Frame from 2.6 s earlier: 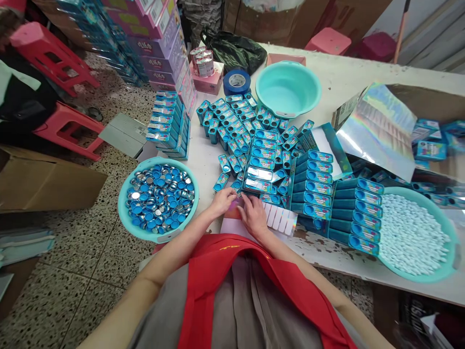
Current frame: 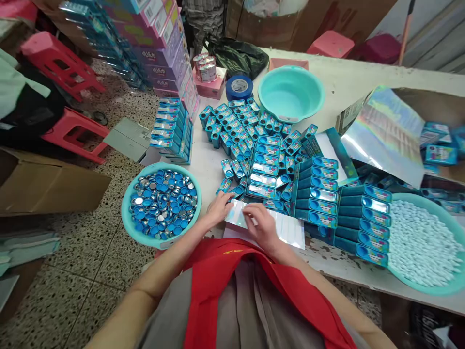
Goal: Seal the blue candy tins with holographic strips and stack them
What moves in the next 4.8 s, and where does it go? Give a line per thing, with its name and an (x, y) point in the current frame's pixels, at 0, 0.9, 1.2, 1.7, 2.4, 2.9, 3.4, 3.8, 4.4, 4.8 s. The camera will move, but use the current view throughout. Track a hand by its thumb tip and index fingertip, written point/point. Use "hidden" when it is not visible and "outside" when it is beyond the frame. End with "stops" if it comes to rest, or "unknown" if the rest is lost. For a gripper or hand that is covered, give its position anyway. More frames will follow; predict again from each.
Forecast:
holographic sticker sheet: (266, 224) (264, 222) (264, 222) (257, 220) (257, 220) (257, 220) (263, 221) stops
holographic strip: hidden (232, 204) (231, 207) (243, 198) (261, 155) (265, 159) stops
left hand: (230, 201)/(233, 196) (229, 203)/(232, 199) (229, 201)/(232, 198) (238, 191)/(240, 190) (250, 156)/(254, 152) (249, 175)/(247, 174) (240, 202)/(239, 203) (242, 212)/(245, 204) (245, 213)/(249, 205) (241, 214)/(243, 208)
right hand: (250, 209)/(246, 206) (238, 215)/(231, 201) (235, 216)/(231, 215) (248, 196)/(253, 200) (268, 157)/(270, 159) (281, 161)/(285, 157) (250, 206)/(249, 208) (250, 205)/(249, 213) stops

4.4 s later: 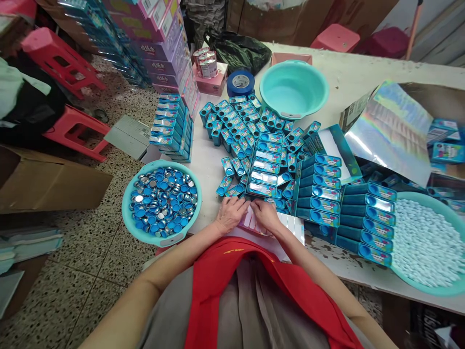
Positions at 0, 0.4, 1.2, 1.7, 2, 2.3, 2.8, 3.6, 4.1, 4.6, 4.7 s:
holographic sticker sheet: (266, 223) (266, 223) (259, 229) (258, 231) (259, 230) (258, 228) (259, 229) (256, 223) (259, 227) stops
holographic strip: hidden hidden hidden hidden hidden hidden (246, 212) (238, 206) (241, 196) (249, 192) (254, 188)
left hand: (246, 211)/(251, 203) (242, 212)/(244, 205) (244, 213)/(243, 215) (246, 213)/(242, 210) (245, 212)/(243, 210) (244, 211)/(243, 209) (243, 210)/(245, 210) (232, 199)/(235, 202) (240, 190)/(244, 185) (250, 196)/(244, 199) (251, 194)/(245, 197)
right hand: (252, 202)/(250, 210) (252, 203)/(250, 210) (247, 214)/(246, 218) (246, 215)/(246, 220) (245, 214)/(247, 218) (246, 214)/(247, 216) (244, 213)/(248, 216) (252, 208)/(248, 205) (237, 200)/(242, 205) (254, 185)/(250, 189) (268, 177)/(259, 174)

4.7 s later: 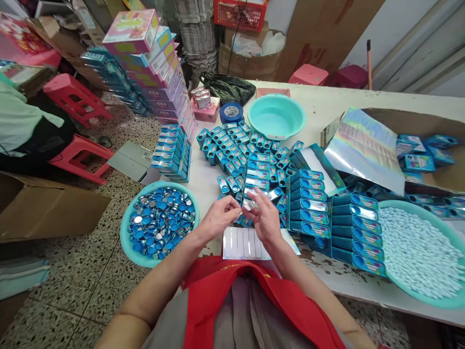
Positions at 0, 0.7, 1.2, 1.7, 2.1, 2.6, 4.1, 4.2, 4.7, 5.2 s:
holographic sticker sheet: (257, 243) (257, 243) (257, 243) (257, 243) (260, 242) (233, 250) (253, 309) (252, 309) (247, 328) (242, 284)
holographic strip: (247, 204) (252, 168) (255, 163) (258, 165) (258, 165) (258, 165) hidden hidden hidden hidden
left hand: (244, 209)/(239, 212) (246, 170)/(246, 167) (247, 164)/(245, 161) (248, 175)/(243, 174) (233, 231)/(229, 231) (193, 241)/(194, 246) (219, 301)/(216, 290) (217, 300)/(215, 295) (236, 306)/(237, 307) (208, 268)/(208, 263)
right hand: (258, 193)/(252, 191) (258, 168)/(257, 173) (264, 162)/(264, 165) (272, 168)/(275, 168) (287, 243)/(297, 243) (277, 261)/(267, 263) (282, 285)/(279, 272) (283, 284)/(281, 276) (246, 300)/(247, 298) (275, 265)/(272, 264)

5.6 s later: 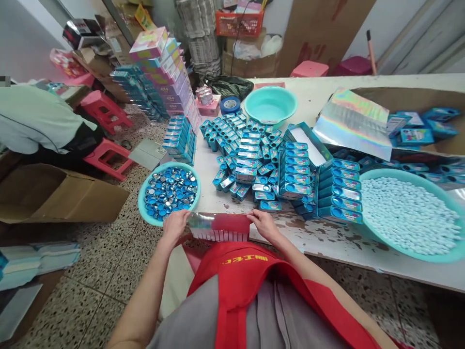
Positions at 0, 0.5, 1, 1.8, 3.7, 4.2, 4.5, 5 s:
holographic sticker sheet: (219, 227) (221, 212) stops
tray of blue candy tins: (248, 156) (248, 156) (248, 156) (248, 156) (164, 128) (167, 116) stops
tray of blue candy tins: (296, 170) (296, 170) (296, 170) (296, 170) (296, 170) (296, 170) (298, 168) (263, 158)
holographic strip: hidden hidden (243, 206) (242, 152) hidden hidden hidden hidden
left hand: (190, 211)/(191, 211) (237, 202)/(236, 207) (236, 202)/(237, 206) (236, 152)/(240, 151) (155, 111)/(170, 118) (229, 157)/(232, 151) (297, 156)/(285, 152) (241, 169)/(240, 172)
right hand: (248, 215)/(247, 220) (245, 205)/(241, 199) (246, 215)/(242, 212) (247, 150)/(248, 154) (164, 111)/(178, 115) (286, 162)/(289, 155) (300, 166)/(299, 164) (269, 174)/(274, 166)

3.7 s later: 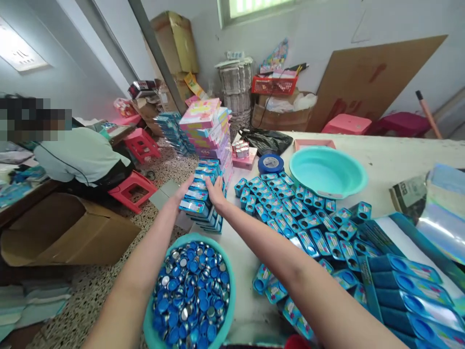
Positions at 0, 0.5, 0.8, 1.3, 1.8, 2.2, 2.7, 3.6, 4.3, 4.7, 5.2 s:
holographic sticker sheet: (270, 339) (270, 339) (270, 339) (270, 339) (274, 348) outside (277, 348) outside outside outside outside
tray of blue candy tins: (200, 189) (208, 182) stops
tray of blue candy tins: (407, 296) (407, 296) (435, 313) (360, 278) stops
holographic strip: hidden hidden hidden hidden hidden hidden outside (353, 313) stops
holographic strip: hidden hidden hidden hidden hidden hidden hidden hidden hidden (317, 345) (348, 281)
left hand: (195, 172)/(209, 179) (303, 273)/(301, 252) (452, 309)/(389, 263) (319, 292)/(310, 286) (298, 330)/(294, 335) (298, 330)/(295, 335) (299, 327)/(295, 328) (322, 291)/(320, 277) (293, 326)/(288, 333) (306, 331)/(306, 326) (344, 282)/(346, 276)
right hand: (205, 173)/(218, 173) outside/(454, 324) outside/(436, 306) (396, 340)/(398, 315) outside/(302, 327) outside/(307, 340) outside (365, 315)/(386, 319) outside/(293, 326) outside (363, 287)/(366, 293)

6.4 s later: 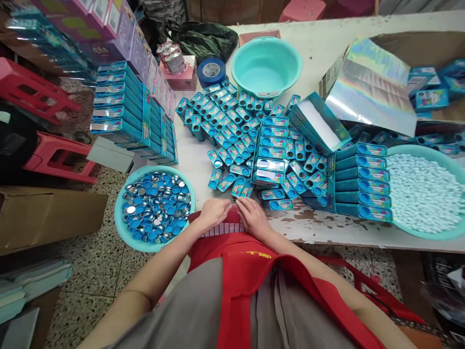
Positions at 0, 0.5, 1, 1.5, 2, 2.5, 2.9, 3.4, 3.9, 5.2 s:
holographic sticker sheet: (218, 224) (210, 212) (199, 203) (199, 203) (204, 203) (203, 203) (199, 199) stops
holographic strip: hidden (234, 206) (253, 177) (266, 151) (268, 151) (268, 151) (268, 151) hidden hidden hidden
holographic strip: hidden hidden hidden hidden hidden hidden (224, 166) (266, 142) (267, 150) (273, 138)
left hand: (230, 204)/(228, 210) (220, 182)/(216, 188) (250, 176)/(247, 183) (254, 147)/(255, 146) (211, 172)/(208, 171) (208, 170)/(208, 174) (219, 163)/(221, 156) (256, 129)/(253, 134) (256, 149)/(256, 153) (272, 135)/(267, 135)
right hand: (239, 210)/(233, 200) (242, 208)/(241, 209) (261, 173)/(261, 175) (274, 148)/(287, 143) (248, 172)/(244, 169) (213, 186)/(209, 177) (234, 168)/(235, 172) (279, 137)/(281, 142) (278, 145)/(281, 152) (281, 134)/(283, 140)

